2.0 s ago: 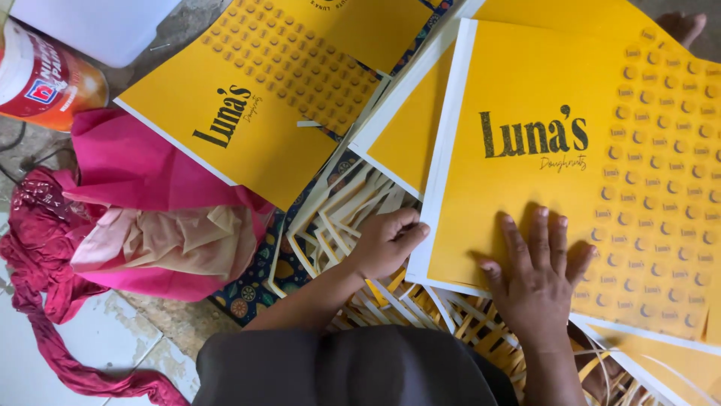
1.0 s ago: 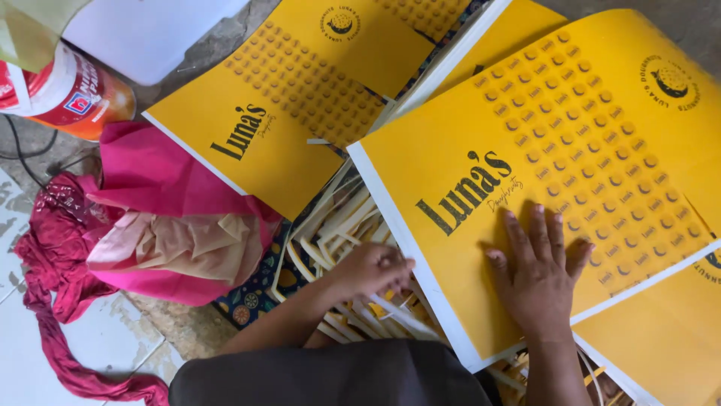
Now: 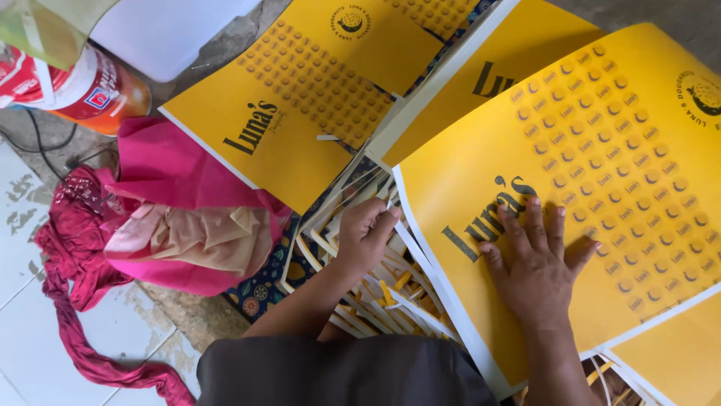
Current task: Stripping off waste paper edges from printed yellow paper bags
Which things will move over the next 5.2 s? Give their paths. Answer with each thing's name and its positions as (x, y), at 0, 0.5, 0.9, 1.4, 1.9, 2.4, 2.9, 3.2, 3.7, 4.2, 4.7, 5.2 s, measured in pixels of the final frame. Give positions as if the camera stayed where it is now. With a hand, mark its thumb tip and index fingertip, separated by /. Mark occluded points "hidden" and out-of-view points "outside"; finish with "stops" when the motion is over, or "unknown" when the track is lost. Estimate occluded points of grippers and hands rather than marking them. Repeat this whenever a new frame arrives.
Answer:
yellow Luna's printed paper bag sheet: (651, 174) (650, 177) (651, 173) (669, 182) (671, 185) (701, 208) (705, 219) (714, 221) (709, 232) (712, 235) (720, 238) outside
white waste paper edge strip: (434, 282) (435, 284) (427, 273) (431, 251) (429, 249) (439, 236) (442, 250) (422, 254) (429, 240) (497, 308) (502, 314) (496, 310)
left hand: (396, 214)/(381, 234) (392, 188)/(380, 208) (375, 184)/(383, 202) (425, 234)/(418, 234) (433, 245)/(418, 263) (444, 255)/(433, 229) (449, 272)/(422, 286) (435, 275)/(430, 286) (427, 281)/(422, 276) (489, 261)/(499, 238) (537, 254)/(543, 210) (535, 251)/(543, 208)
right hand: (484, 246)/(503, 210) (484, 247)/(502, 209) (483, 247)/(502, 211) (500, 231)/(516, 199) (567, 240)/(587, 212) (580, 237)/(604, 212) (582, 239)/(605, 220) (591, 236)/(612, 214) (560, 309)/(554, 281) (496, 306)/(467, 311) (489, 304)/(476, 315) (453, 295)/(442, 308)

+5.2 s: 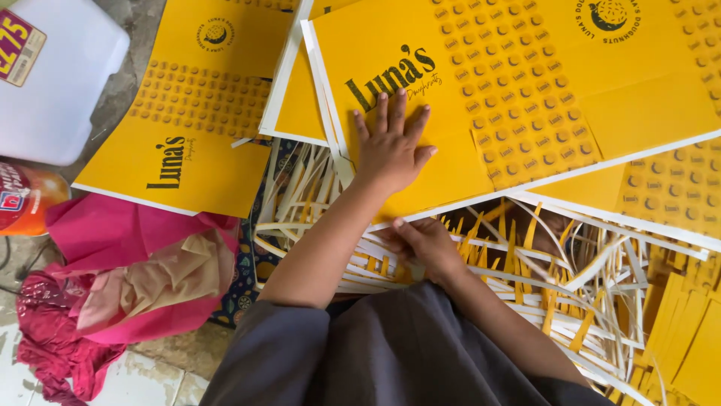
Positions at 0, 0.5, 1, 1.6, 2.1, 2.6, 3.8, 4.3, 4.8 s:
yellow Luna's printed paper bag sheet: (561, 62) (562, 64) (553, 90) (583, 134) (588, 138) (578, 149) (532, 140) (500, 136) (498, 134)
white waste paper edge strip: (434, 212) (451, 210) (487, 209) (485, 234) (513, 248) (520, 269) (513, 283) (545, 304) (551, 302)
left hand: (434, 145)/(426, 108) (429, 154)/(424, 113) (410, 164)/(413, 131) (473, 127)/(471, 85) (487, 126)/(482, 84) (468, 141)/(471, 98) (554, 142)/(556, 99) (509, 143)/(515, 108) (508, 144)/(514, 106)
right hand: (393, 217)/(393, 235) (447, 210)/(431, 227) (500, 206)/(491, 205) (466, 246)/(459, 241) (526, 248)/(516, 248) (536, 265)/(514, 280) (510, 284)/(494, 294) (585, 311)/(569, 322) (592, 327)/(568, 323)

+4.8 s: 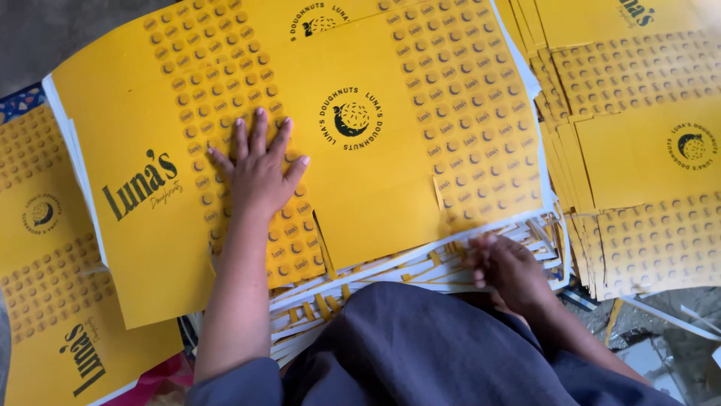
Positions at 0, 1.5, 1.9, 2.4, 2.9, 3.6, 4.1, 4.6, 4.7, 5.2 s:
yellow Luna's printed paper bag sheet: (293, 152) (292, 143) (274, 155) (270, 158) (274, 159) (279, 160) (281, 162) (284, 167) (282, 165) (292, 151)
white waste paper edge strip: (451, 239) (485, 265) (488, 279) (489, 271) (518, 259) (519, 217) (520, 205) (573, 92) (596, 96) hidden
left hand: (304, 156)/(288, 121) (340, 133)/(308, 100) (341, 134)/(307, 103) (338, 136)/(308, 104) (339, 137)/(308, 105) (342, 146)/(316, 112) stops
right hand: (489, 236)/(474, 245) (513, 208)/(498, 213) (516, 199)/(510, 208) (503, 158)/(501, 162) (509, 158)/(506, 158) (531, 136)/(519, 148) (512, 78)/(503, 83) (563, 98)/(556, 103) (585, 103)/(581, 111) (493, 181)/(493, 191)

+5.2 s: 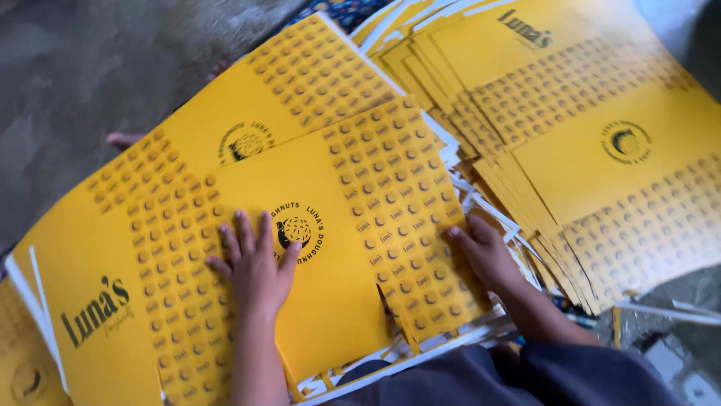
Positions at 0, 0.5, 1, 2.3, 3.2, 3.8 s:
yellow Luna's printed paper bag sheet: (246, 268) (501, 123) (649, 128) (326, 158) stops
left hand: (297, 243)/(265, 215) (373, 284)/(368, 249) (369, 280)/(361, 247) (265, 317)/(234, 285) (174, 385)/(145, 362) (196, 374)/(163, 355)
right hand: (448, 230)/(452, 238) (589, 230)/(588, 235) (635, 265)/(632, 268) (525, 219)/(539, 203) (232, 310)/(206, 280) (238, 315)/(206, 284)

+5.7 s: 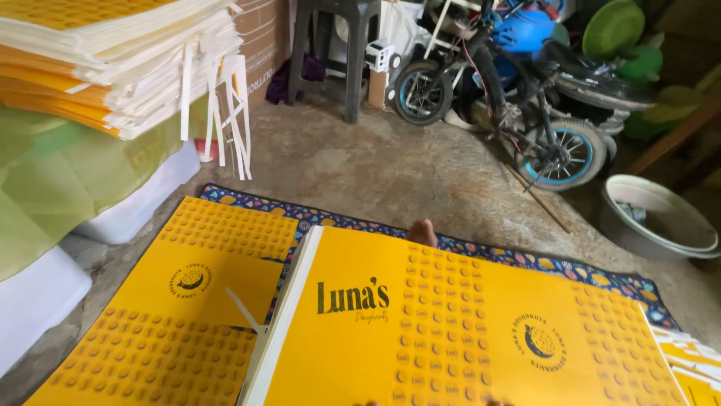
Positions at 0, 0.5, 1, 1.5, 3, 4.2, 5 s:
yellow Luna's printed paper bag sheet: (487, 338) (487, 338) (487, 338) (487, 338) (606, 379) (509, 323) (516, 313)
white waste paper edge strip: (287, 310) (287, 310) (287, 310) (287, 310) outside outside outside

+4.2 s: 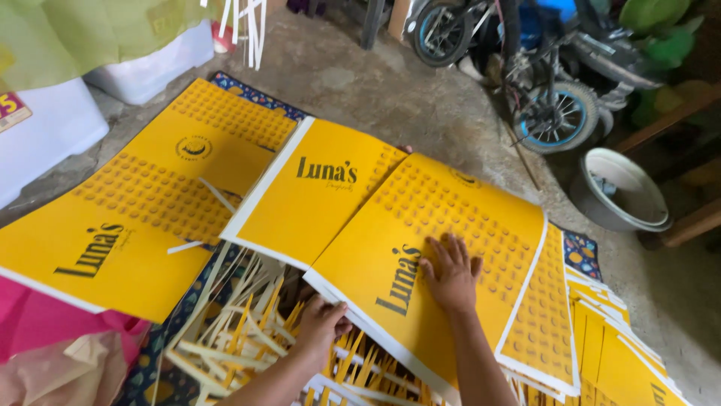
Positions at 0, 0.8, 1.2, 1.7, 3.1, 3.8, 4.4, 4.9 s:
yellow Luna's printed paper bag sheet: (456, 226) (467, 227) (472, 233) (483, 241) (498, 255) (502, 269) (502, 274) (495, 283)
white waste paper edge strip: (366, 325) (353, 307) (387, 328) (371, 312) (341, 295) (353, 240) (385, 334) (397, 342)
left hand: (345, 304)/(339, 309) (336, 303)/(339, 309) (397, 337)/(397, 338) (372, 312)/(371, 320) (350, 314)/(326, 287) (399, 266)/(402, 244) (404, 279)/(403, 248) (395, 275)/(386, 255)
right hand: (423, 261)/(430, 239) (430, 250)/(437, 235) (432, 250)/(441, 234) (436, 258)/(446, 242) (452, 259)/(460, 246) (423, 320)/(411, 313) (384, 329)/(371, 328) (407, 339)/(385, 348)

